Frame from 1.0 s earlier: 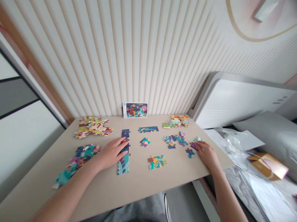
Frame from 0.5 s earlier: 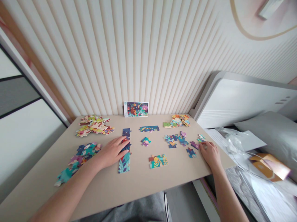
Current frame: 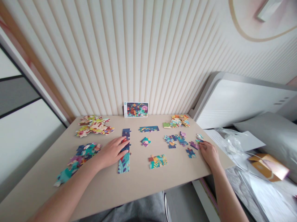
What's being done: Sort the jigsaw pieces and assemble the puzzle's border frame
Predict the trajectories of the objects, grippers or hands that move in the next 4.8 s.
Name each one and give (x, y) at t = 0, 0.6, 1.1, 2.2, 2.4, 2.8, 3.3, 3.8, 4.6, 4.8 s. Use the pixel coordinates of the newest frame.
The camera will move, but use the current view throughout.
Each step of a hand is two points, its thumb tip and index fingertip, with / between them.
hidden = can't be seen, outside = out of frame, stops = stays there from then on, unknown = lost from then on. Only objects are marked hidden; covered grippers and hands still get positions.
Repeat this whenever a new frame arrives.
teal and purple flower puzzle piece: (200, 142) (196, 141) (198, 141) (158, 149) (158, 150) (158, 150) (159, 151) (159, 151) stops
purple and pink puzzle piece: (194, 145) (190, 146) (187, 147) stops
right hand: (201, 144)/(199, 143) (196, 146)/(194, 139) (198, 144)/(201, 137) (162, 159)/(156, 154) (163, 159)/(156, 153) (164, 159)/(158, 157) (163, 159)/(160, 159) (164, 168)/(158, 161) (187, 150)/(185, 146) (190, 148)/(193, 145)

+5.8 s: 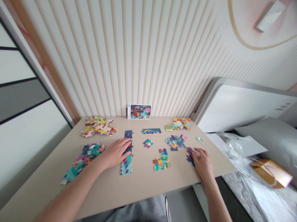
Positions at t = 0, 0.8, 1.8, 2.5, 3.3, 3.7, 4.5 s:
navy puzzle piece with orange flower: (174, 147) (174, 147) (176, 150) (177, 153) stops
right hand: (193, 152)/(194, 149) (186, 153)/(183, 148) (176, 154)/(173, 149) (182, 153)/(178, 147) (176, 157)/(176, 148) stops

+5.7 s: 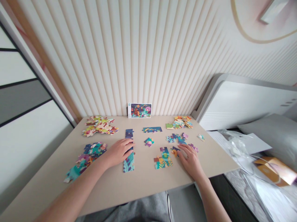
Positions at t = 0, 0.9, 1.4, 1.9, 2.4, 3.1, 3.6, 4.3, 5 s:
left hand: (132, 150)/(136, 146) (132, 150)/(137, 146) (132, 150)/(137, 146) (132, 150)/(136, 146) (132, 150)/(137, 146) (132, 150)/(137, 146) (132, 145)/(131, 147) (130, 141)/(126, 148) (130, 141)/(125, 149)
right hand: (180, 152)/(177, 146) (184, 145)/(185, 142) (186, 146)/(185, 142) (184, 144)/(186, 140) (181, 146)/(182, 142) (181, 146)/(183, 143) (182, 145)/(184, 143) (189, 143)/(188, 144) (185, 140)/(184, 139)

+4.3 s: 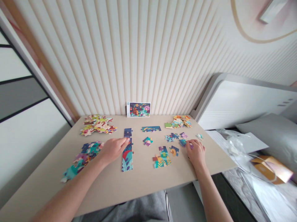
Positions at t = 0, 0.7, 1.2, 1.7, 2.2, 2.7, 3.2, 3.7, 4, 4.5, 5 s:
navy edge puzzle piece: (175, 136) (175, 136) (175, 135) (175, 135) (179, 134) (176, 132) (175, 133) (174, 133) (175, 133) (172, 132) (136, 129)
right hand: (188, 143)/(187, 143) (184, 139)/(183, 138) (177, 138)/(176, 133) (177, 138)/(175, 133) (180, 133)/(179, 129) (179, 132)/(179, 129) (177, 134)/(178, 130) (177, 134)/(178, 131) (177, 135)/(178, 131) (174, 134)/(175, 130) (138, 130)/(139, 127)

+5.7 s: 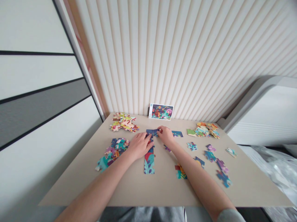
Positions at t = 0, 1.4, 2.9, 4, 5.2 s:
navy puzzle piece with orange flower: (200, 162) hidden hidden (200, 162) (159, 134)
left hand: (153, 143)/(153, 136) (153, 144)/(154, 137) (153, 149)/(153, 141) stops
right hand: (158, 132)/(157, 130) (176, 138)/(171, 136) (176, 139)/(171, 136) (202, 168)/(199, 161) (164, 136)/(158, 133)

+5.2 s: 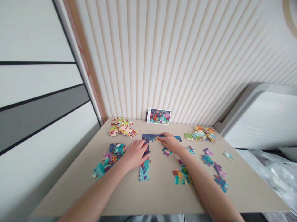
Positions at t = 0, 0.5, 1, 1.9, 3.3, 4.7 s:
right hand: (162, 140)/(156, 138) (166, 140)/(162, 134) (168, 140)/(165, 137) (167, 140)/(163, 138) (166, 141)/(160, 138) (164, 140)/(161, 138)

